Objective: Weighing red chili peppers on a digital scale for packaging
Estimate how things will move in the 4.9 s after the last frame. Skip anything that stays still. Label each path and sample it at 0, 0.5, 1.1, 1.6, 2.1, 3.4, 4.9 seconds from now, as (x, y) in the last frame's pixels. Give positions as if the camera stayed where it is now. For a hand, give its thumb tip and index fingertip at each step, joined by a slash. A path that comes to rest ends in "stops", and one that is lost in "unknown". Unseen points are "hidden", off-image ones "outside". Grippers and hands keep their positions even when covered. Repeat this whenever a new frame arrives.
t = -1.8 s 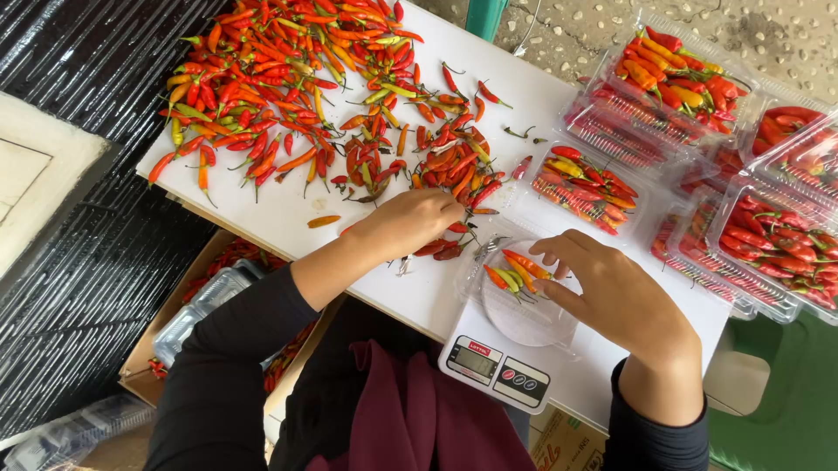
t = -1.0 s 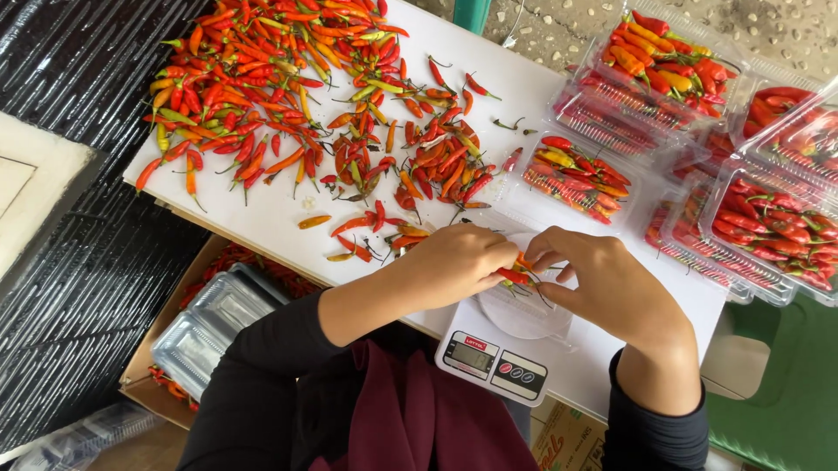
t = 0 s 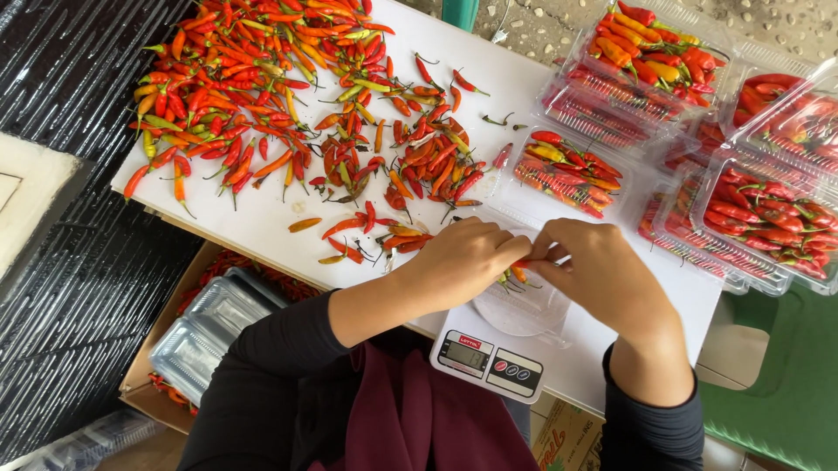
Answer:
red chili pepper: (521, 266) (560, 277) (526, 264) (518, 257) (521, 259) (514, 275) (507, 276)
left hand: (506, 256)/(524, 252) (514, 274)/(507, 254) (491, 269)/(498, 220) (497, 275)/(504, 212) (480, 269)/(497, 209) (468, 269)/(481, 228) (473, 265)/(475, 254)
right hand: (536, 267)/(539, 257) (567, 276)/(580, 279) (547, 271)/(546, 258) (537, 259)/(538, 246) (539, 263)/(539, 246) (535, 275)/(535, 269) (530, 279)/(529, 269)

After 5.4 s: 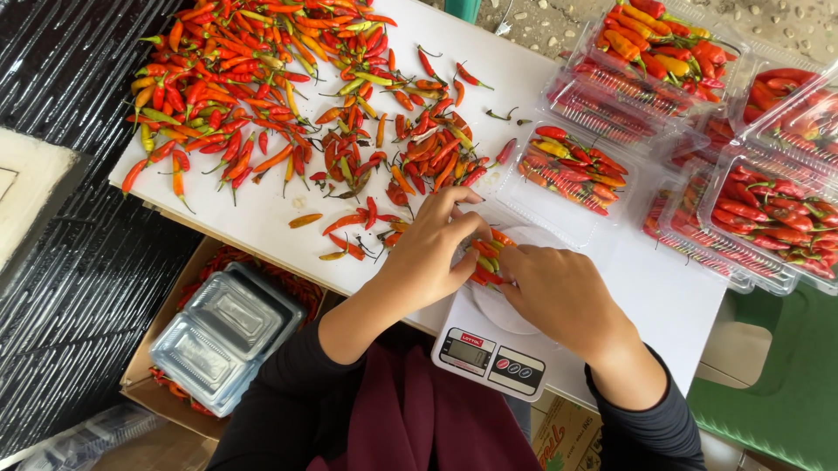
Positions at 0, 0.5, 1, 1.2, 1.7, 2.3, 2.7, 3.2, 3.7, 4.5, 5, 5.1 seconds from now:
left hand: (470, 252)/(485, 240) (479, 274)/(481, 230) (348, 238)/(342, 222) (358, 252)/(347, 232) (404, 235)/(409, 229) (438, 223)/(434, 226) (422, 218)/(434, 229) (456, 257)/(459, 246) (463, 250)/(465, 236) (415, 248)/(417, 230) (374, 172)/(372, 164) (374, 172)/(378, 157)
right hand: (510, 284)/(516, 281) (496, 282)/(503, 273) (506, 288)/(503, 262) (494, 293)/(488, 264) (450, 283)/(444, 261) (477, 281)/(472, 248) (490, 279)/(481, 243) (480, 264)/(473, 231) (500, 273)/(499, 262) (479, 277)/(493, 271) (466, 205)/(461, 202) (448, 184)/(439, 174)

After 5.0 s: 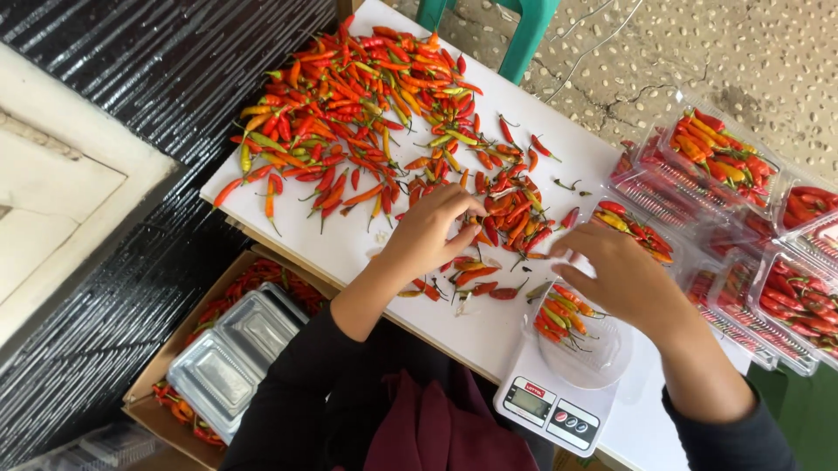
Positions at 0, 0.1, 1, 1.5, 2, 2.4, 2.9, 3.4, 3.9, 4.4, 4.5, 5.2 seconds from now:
handful of mixed chili peppers: hidden hidden (437, 216) (438, 217) (443, 221) (442, 216) (434, 213) (436, 214) (432, 208) (429, 200) (429, 197) (423, 191)
left hand: (479, 225)/(480, 217) (474, 223)/(484, 212) (456, 210)/(465, 207) (457, 212)/(466, 208) (466, 222)/(465, 214) (458, 208)/(467, 204) (452, 200)/(462, 195) (458, 210)/(463, 199) (461, 207)/(455, 172) (434, 190)/(437, 166) (437, 190)/(439, 167) (433, 183)/(435, 161)
right hand: (558, 265)/(550, 261) (536, 243)/(526, 232) (505, 219)/(501, 205) (498, 217)/(497, 207) (479, 219)/(484, 208) (486, 225)/(483, 210) (500, 232)/(502, 224) (501, 234)/(512, 224) (473, 221)/(472, 211) (493, 243)/(495, 236) (491, 241)/(492, 233) (460, 246)/(466, 239)

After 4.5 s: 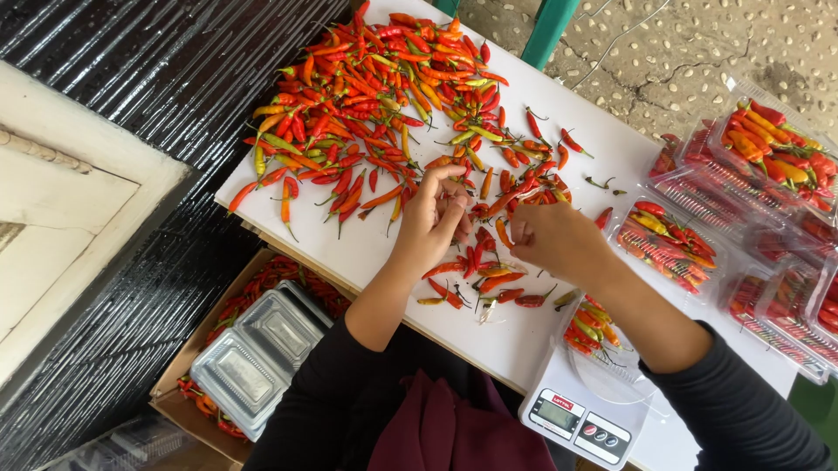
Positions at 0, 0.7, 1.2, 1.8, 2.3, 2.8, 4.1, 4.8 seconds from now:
handful of mixed chili peppers: (453, 207) (446, 201) (446, 206) (445, 210) (418, 205) (416, 200) (419, 201) (424, 198)
left hand: (461, 199)/(463, 174) (458, 193)/(460, 168) (453, 192)/(458, 172) (444, 184)/(458, 176) (401, 165)/(426, 164) (396, 163)/(414, 156) (412, 173)/(419, 161) (410, 165)/(420, 154)
right hand: (518, 250)/(519, 241) (485, 257)/(491, 248) (490, 252)/(495, 242) (483, 202)/(477, 196) (482, 175)/(480, 158) (486, 157)/(486, 142) (478, 145)/(469, 139) (436, 182)/(431, 166)

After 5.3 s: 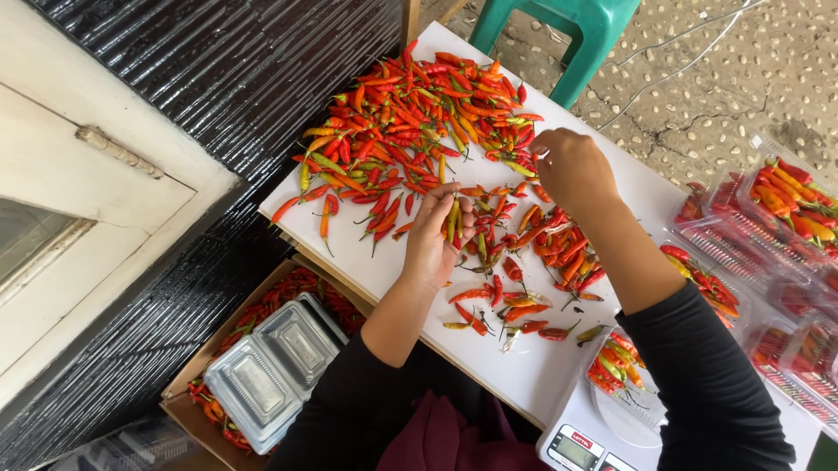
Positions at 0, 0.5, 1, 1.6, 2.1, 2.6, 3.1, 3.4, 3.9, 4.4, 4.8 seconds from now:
handful of mixed chili peppers: (453, 224) (453, 222) (455, 221) (516, 295) (579, 359) (559, 364) (561, 357) (563, 352) (578, 371) (628, 401) (613, 377)
yellow-green chili pepper: (454, 220) (455, 219) (456, 217) (521, 297) (585, 356) (560, 361) (562, 355) (565, 351) (579, 374) (632, 413) (653, 419)
small red chili pepper: hidden hidden hidden hidden hidden (675, 418) (656, 404) (635, 399) stops
left hand: (450, 198)/(456, 187) (447, 199)/(456, 189) (449, 196)/(457, 188) (526, 261)/(548, 265) (593, 345)/(599, 323) (566, 352)/(573, 333) (569, 348)/(575, 325) (571, 345)/(578, 324) (590, 367)/(599, 345) (645, 402)/(657, 374) (631, 384)/(641, 361)
right hand: (543, 165)/(537, 151) (514, 192)/(515, 162) (524, 185)/(523, 166) (552, 305)/(542, 302) (640, 387)/(639, 374) (665, 427)/(685, 402) (654, 406)/(658, 392) (647, 408)/(643, 399) (658, 409)/(673, 387) (656, 416)/(665, 404) (676, 426)/(686, 426)

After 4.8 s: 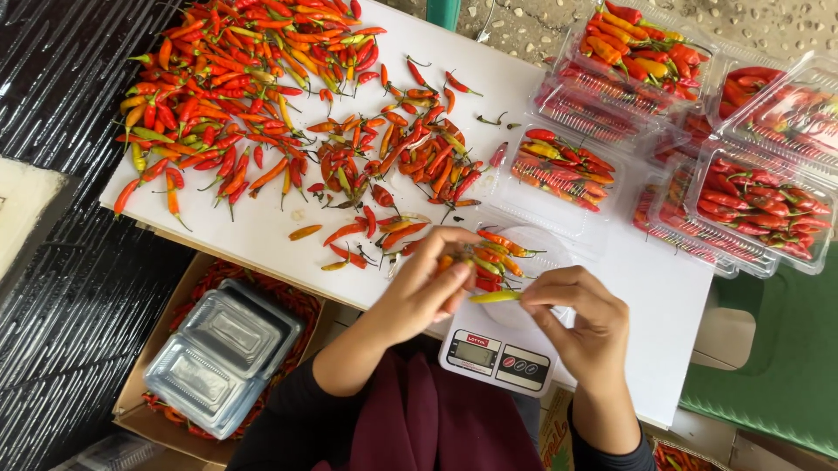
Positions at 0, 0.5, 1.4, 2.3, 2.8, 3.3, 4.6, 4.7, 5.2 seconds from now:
handful of mixed chili peppers: (452, 268) (430, 250) (446, 255) (421, 261) (453, 275) (474, 283) (469, 244) (471, 245) (491, 279)
yellow-green chili pepper: (495, 297) (493, 267) (490, 266) (490, 266) hidden hidden hidden hidden hidden
orange chili pepper: hidden hidden hidden (417, 252) (452, 267) (490, 281) hidden hidden hidden
left hand: (465, 269)/(480, 245) (437, 248)/(453, 226) (455, 258)/(478, 232) (428, 267)/(446, 233) (456, 297)/(488, 240) (478, 292)/(505, 248) (480, 278)/(476, 199) (483, 275)/(480, 203) (497, 282)/(516, 215)
right hand: (519, 298)/(522, 294) (521, 278)/(519, 274) (516, 270)/(517, 246) (539, 264)/(534, 261) (513, 282)/(507, 255) (493, 280)/(484, 267) (476, 284)/(488, 260) (479, 280)/(496, 253) (515, 267)/(514, 225)

